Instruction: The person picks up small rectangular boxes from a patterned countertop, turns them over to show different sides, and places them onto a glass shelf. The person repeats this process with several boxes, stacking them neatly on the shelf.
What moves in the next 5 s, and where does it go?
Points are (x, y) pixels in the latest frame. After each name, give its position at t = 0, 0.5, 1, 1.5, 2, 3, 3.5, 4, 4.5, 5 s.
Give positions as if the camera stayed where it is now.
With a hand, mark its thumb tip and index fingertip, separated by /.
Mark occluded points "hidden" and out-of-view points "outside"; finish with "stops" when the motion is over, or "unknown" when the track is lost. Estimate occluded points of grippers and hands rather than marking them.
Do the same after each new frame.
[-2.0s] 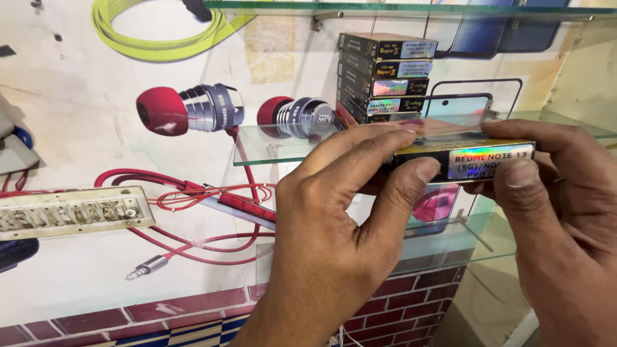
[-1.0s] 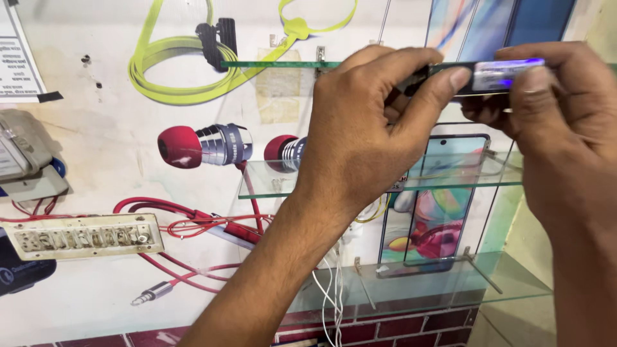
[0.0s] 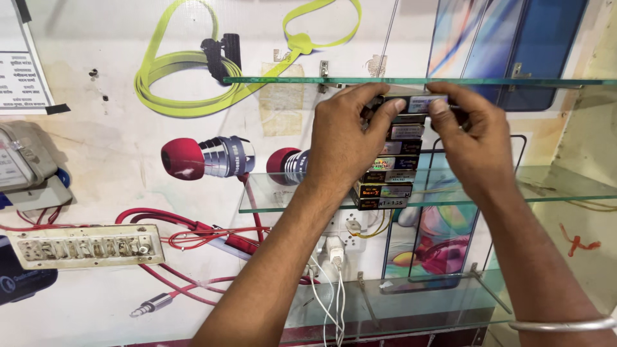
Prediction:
black screen protector box with holographic label: (410, 102) (397, 100) (395, 97) (392, 98) (393, 97) (393, 97) (393, 97) (393, 97) hidden hidden
left hand: (404, 98)/(388, 86) (389, 99)/(375, 97) (387, 103)/(366, 94) (377, 107)/(357, 91) (370, 108)/(356, 92) (377, 120)/(356, 101) (391, 125)/(369, 85) (364, 165)/(359, 119) outside/(143, 334) outside
right hand: (432, 103)/(429, 86) (418, 102)/(422, 92) (420, 100)/(405, 107) (420, 103)/(396, 110) (420, 104)/(394, 108) (429, 120)/(404, 119) (422, 130)/(434, 106) (404, 155)/(429, 116) outside/(204, 320) outside

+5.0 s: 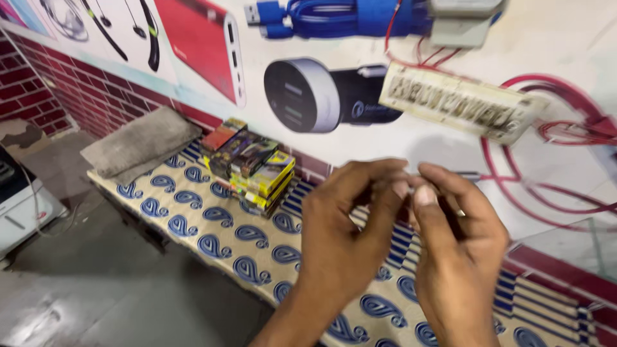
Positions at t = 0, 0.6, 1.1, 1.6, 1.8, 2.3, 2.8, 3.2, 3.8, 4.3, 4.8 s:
left hand: (393, 185)/(398, 164) (326, 143)/(328, 136) (316, 137)/(320, 133) (302, 142)/(307, 142) (300, 141)/(305, 143) (296, 144)/(302, 144) (294, 145)/(299, 145) (290, 146)/(295, 145) (282, 198)/(299, 174) (264, 216)/(285, 191) (274, 206)/(286, 184)
right hand: (420, 194)/(420, 172) (339, 145)/(337, 138) (323, 139)/(323, 135) (310, 146)/(308, 144) (308, 144)/(304, 143) (304, 147)/(301, 144) (301, 149)/(298, 146) (296, 148)/(293, 147) (292, 192)/(305, 181) (285, 208)/(304, 205) (297, 198)/(303, 203)

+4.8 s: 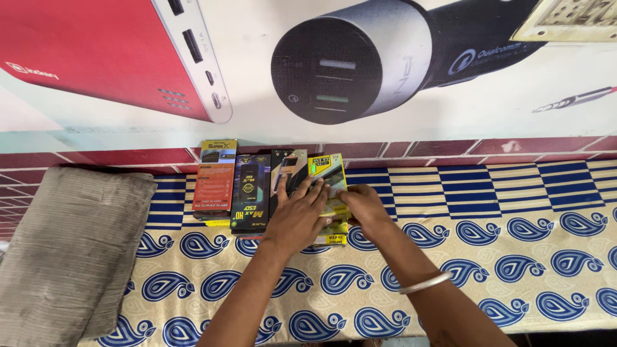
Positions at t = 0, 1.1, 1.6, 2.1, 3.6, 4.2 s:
yellow ESD tempered glass box: (329, 185) (344, 185) (351, 183) (358, 190) (351, 197) (347, 196)
left hand: (327, 218)/(325, 185) (339, 180)/(343, 166) (336, 187)/(340, 176) (342, 195)/(351, 174) (349, 198)/(350, 190) (347, 195)/(343, 187)
right hand: (338, 191)/(339, 190) (321, 207)/(352, 181) (324, 202)/(355, 170) (325, 206)/(360, 180) (336, 229)/(356, 173) (337, 228)/(352, 186)

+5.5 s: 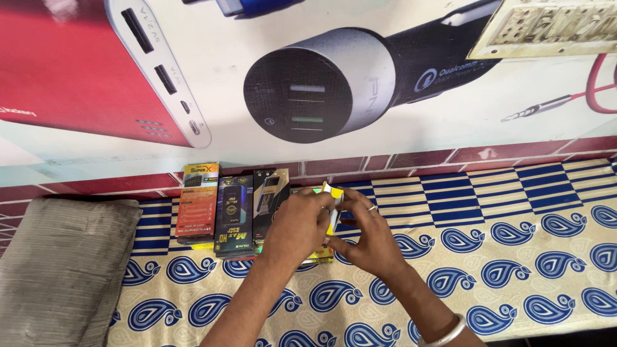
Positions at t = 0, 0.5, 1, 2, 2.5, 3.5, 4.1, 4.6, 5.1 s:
yellow ESD tempered glass box: (334, 212) (331, 213) (331, 212) (333, 210) (334, 210) (324, 208) stops
left hand: (325, 215)/(329, 207) (332, 216)/(330, 207) (321, 216)/(326, 204) (325, 214)/(330, 208) (326, 214)/(328, 208) (321, 208)/(322, 199) (318, 207)/(320, 198) stops
right hand: (326, 243)/(339, 204) (324, 242)/(338, 202) (322, 242)/(335, 198) (325, 241)/(338, 203) (325, 240)/(337, 203) (317, 237)/(329, 197) (317, 235)/(326, 199) (315, 232)/(326, 196) (318, 229)/(334, 194)

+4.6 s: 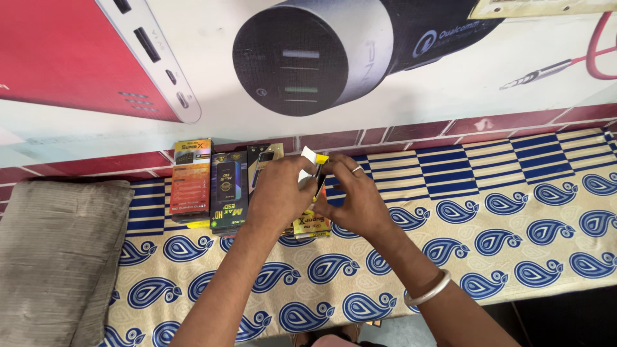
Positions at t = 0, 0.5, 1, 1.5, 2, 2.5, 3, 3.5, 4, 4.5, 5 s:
yellow ESD tempered glass box: (316, 180) (319, 179) (322, 183) (319, 187) (318, 186) (321, 186) (318, 178) (327, 179) (328, 157) (330, 166) (322, 158)
left hand: (315, 182)/(314, 171) (318, 192)/(315, 168) (310, 184)/(312, 160) (309, 182)/(306, 175) (305, 185)/(304, 178) (303, 190)/(303, 185) (305, 191)/(305, 170) (308, 192)/(308, 170) (289, 169)/(294, 140) (317, 184)/(306, 142) (313, 174)/(312, 160)
right hand: (312, 206)/(322, 170) (315, 203)/(330, 168) (334, 173)/(333, 156) (337, 175)/(331, 164) (340, 177)/(332, 167) (337, 182)/(335, 173) (349, 173)/(353, 154) (360, 165)/(341, 166) (345, 181)/(359, 154) (347, 178)/(356, 154) (355, 177)/(360, 151)

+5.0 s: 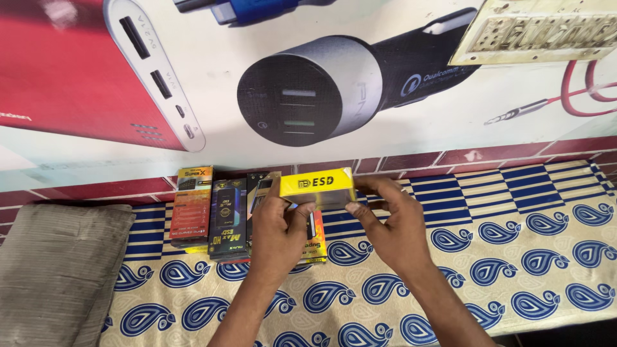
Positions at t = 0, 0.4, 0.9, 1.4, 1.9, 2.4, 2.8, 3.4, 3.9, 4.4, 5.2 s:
yellow ESD tempered glass box: (317, 187) (323, 194) (327, 188) (348, 183) (361, 186) (360, 195) (397, 218) outside outside outside outside
left hand: (309, 202)/(308, 189) (309, 203)/(283, 174) (298, 190)/(290, 172) (337, 193)/(333, 159) (349, 193)/(312, 141) (320, 170)/(356, 177) (360, 185)/(396, 189) outside outside outside outside
right hand: (349, 205)/(354, 181) (360, 204)/(365, 188) (370, 200)/(380, 174) (364, 205)/(362, 189) (385, 219)/(394, 202) (370, 214)/(391, 185) (433, 249)/(417, 222) outside outside outside outside

